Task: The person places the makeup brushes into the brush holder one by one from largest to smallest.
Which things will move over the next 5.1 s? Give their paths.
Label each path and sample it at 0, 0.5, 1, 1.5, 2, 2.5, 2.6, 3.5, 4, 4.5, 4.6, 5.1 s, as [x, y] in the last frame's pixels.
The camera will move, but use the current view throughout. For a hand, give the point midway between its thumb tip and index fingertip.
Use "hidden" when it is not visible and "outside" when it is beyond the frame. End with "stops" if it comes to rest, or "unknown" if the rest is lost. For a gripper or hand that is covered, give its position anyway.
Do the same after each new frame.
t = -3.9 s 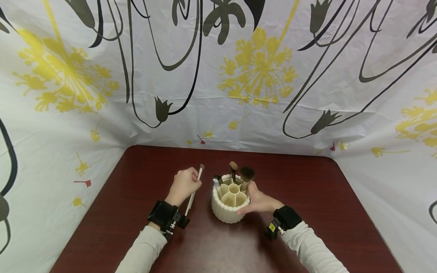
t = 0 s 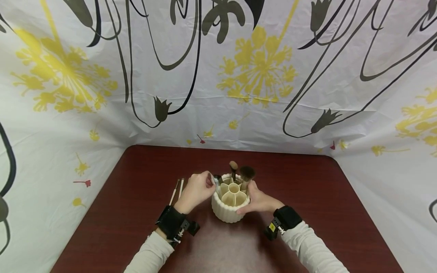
thin makeup brush with small dark tip: [174, 192] [174, 192] [174, 192] [174, 192] [174, 192] [174, 192] [174, 192] [171, 197] [172, 190] [179, 185] [182, 184] [192, 181]
left hand: [216, 185] [217, 186] [198, 182] [175, 188] [171, 192] [173, 195] [173, 196] [174, 197] [175, 191] [182, 185] [184, 185] [194, 181]

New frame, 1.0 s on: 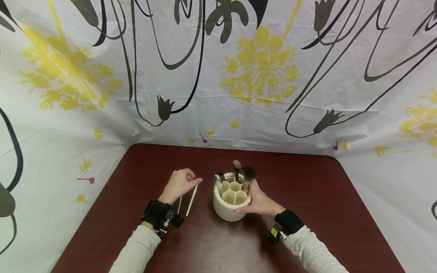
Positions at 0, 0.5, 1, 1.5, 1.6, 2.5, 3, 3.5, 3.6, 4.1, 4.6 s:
thin makeup brush with small dark tip: [175, 194] [175, 194] [175, 194] [175, 194] [175, 194] [174, 195] [175, 188] [182, 183] [185, 181] [196, 179] [202, 179]
left hand: [200, 181] [178, 186] [174, 190] [176, 194] [175, 194] [176, 195] [177, 190] [185, 184] [186, 183] [196, 180] [204, 178]

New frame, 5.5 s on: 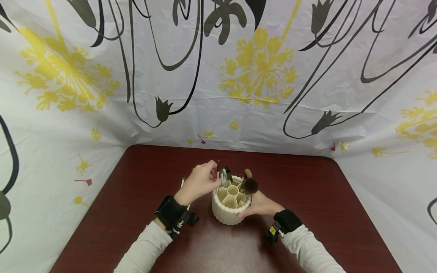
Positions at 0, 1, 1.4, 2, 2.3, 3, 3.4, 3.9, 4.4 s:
thin makeup brush with small dark tip: [218, 176] [220, 177] [219, 179] [219, 181] [218, 182] [217, 188] stops
left hand: [218, 177] [220, 180] [219, 181] [219, 185] [218, 187] [216, 182] [210, 182] [195, 178] [186, 177]

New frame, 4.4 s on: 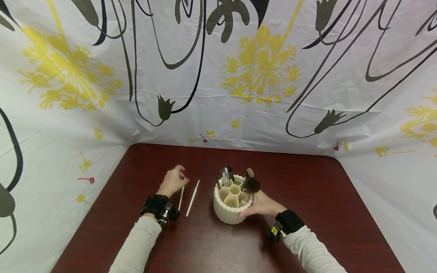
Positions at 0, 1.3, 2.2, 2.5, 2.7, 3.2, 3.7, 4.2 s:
slim white makeup brush with pale tip: [182, 196] [182, 196] [182, 195] [183, 191] [184, 189] [193, 184] [201, 181] [208, 179]
left hand: [188, 176] [185, 188] [186, 189] [187, 185] [189, 183] [198, 179] [202, 178] [207, 176]

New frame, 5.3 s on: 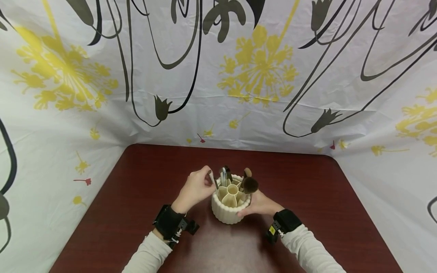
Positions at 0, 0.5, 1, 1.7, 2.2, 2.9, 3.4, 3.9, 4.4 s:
left hand: [214, 184] [214, 186] [216, 187] [211, 184] [199, 182] [194, 186] [194, 190] stops

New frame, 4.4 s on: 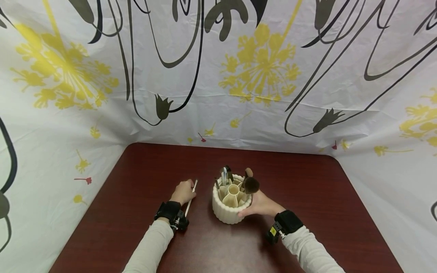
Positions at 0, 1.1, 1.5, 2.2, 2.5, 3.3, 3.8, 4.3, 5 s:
slim white makeup brush with silver ferrule: [190, 198] [195, 191] [199, 188] [205, 182] [206, 180] [215, 181] [215, 182] [218, 185] [219, 189]
left hand: [196, 191] [201, 185] [202, 183] [205, 177] [207, 175] [215, 178] [216, 183] [218, 187] [221, 192]

